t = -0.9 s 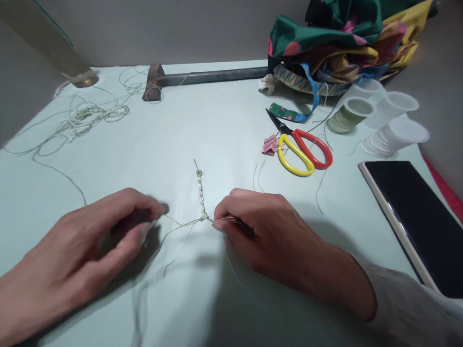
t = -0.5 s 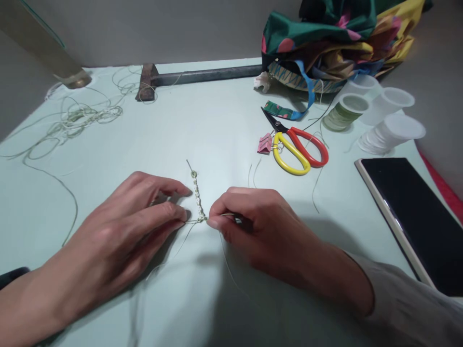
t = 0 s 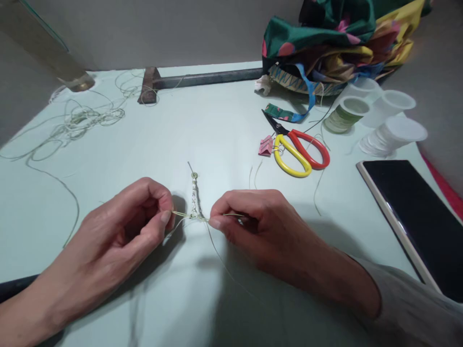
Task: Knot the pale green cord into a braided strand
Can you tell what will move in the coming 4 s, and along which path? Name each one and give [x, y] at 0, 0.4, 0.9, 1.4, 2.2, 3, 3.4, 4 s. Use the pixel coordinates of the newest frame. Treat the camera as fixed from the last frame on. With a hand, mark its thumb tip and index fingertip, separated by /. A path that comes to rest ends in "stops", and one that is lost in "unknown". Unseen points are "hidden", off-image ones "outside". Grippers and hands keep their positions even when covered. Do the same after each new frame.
left hand: [172, 209]/[166, 217] [186, 219]/[183, 231] [181, 222]/[183, 228] [191, 218]/[177, 245] [193, 217]/[185, 241] [186, 219]/[184, 240] [200, 211]/[198, 222] unknown
right hand: [213, 219]/[217, 236] [214, 222]/[217, 241] [228, 224]/[226, 247] [227, 228]/[227, 247] [203, 239]/[200, 252] [220, 245]/[209, 265] [208, 224]/[193, 220] [211, 227]/[205, 245]

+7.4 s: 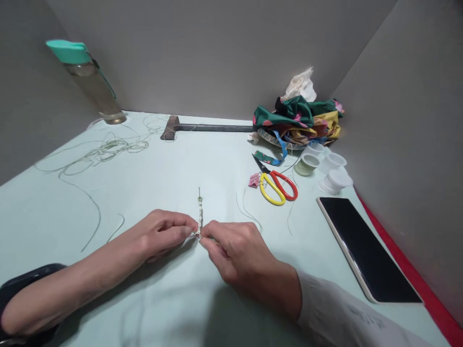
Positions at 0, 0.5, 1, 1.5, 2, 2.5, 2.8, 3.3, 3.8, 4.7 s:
pale green and white braided cord strand: [200, 218] [196, 213] [197, 205] [200, 204] [240, 228] hidden hidden hidden hidden [246, 207]
left hand: [200, 228]/[196, 246] [209, 225]/[190, 242] [201, 215]/[199, 210] [206, 212]/[205, 206] [255, 256]/[212, 277] unknown
right hand: [205, 241]/[203, 247] [209, 237]/[205, 247] [194, 225]/[197, 210] [184, 174]/[187, 168] unknown

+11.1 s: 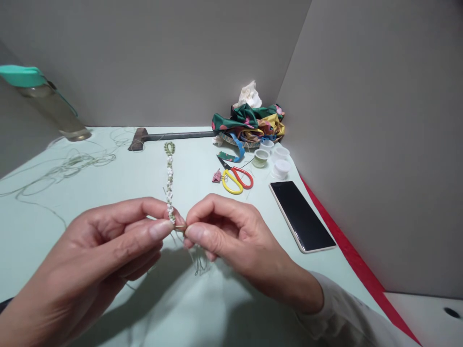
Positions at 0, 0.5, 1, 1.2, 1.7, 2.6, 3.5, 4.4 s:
pale green and white braided cord strand: [169, 191] [167, 190] [183, 201] [194, 212] [207, 212] [210, 213] hidden [129, 176]
left hand: [178, 206]/[183, 213] [174, 215]/[165, 235] [185, 226]/[176, 255] [199, 237]/[188, 267] [200, 238]/[192, 260] unknown
right hand: [169, 242]/[190, 239] [187, 227]/[203, 243] [172, 233]/[185, 221] [162, 250]/[189, 231] [180, 233]/[206, 229] [178, 237]/[211, 234] unknown

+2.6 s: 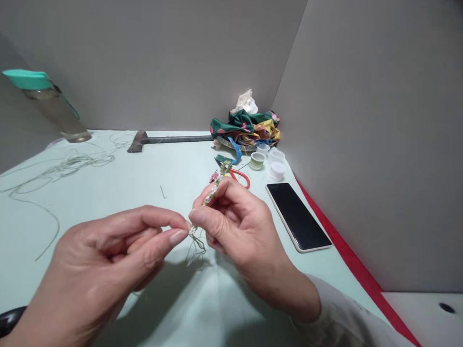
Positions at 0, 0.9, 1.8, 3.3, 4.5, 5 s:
pale green and white braided cord strand: [207, 200] hidden [132, 159] [162, 197] [154, 198] [151, 195]

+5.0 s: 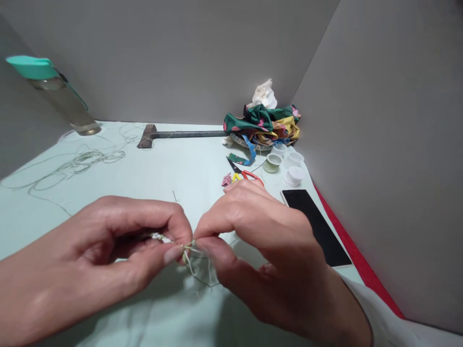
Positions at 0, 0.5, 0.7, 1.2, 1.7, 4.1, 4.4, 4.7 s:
pale green and white braided cord strand: [163, 238] [163, 232] [162, 234] [161, 235] [161, 240] [187, 226] [186, 229] [186, 232]
right hand: [200, 229]/[200, 255] [209, 241]/[196, 252] [217, 235]/[203, 252] [207, 234]/[198, 249] [206, 218]/[196, 236] [214, 225]/[204, 255] [216, 228]/[205, 250] [214, 224]/[198, 240]

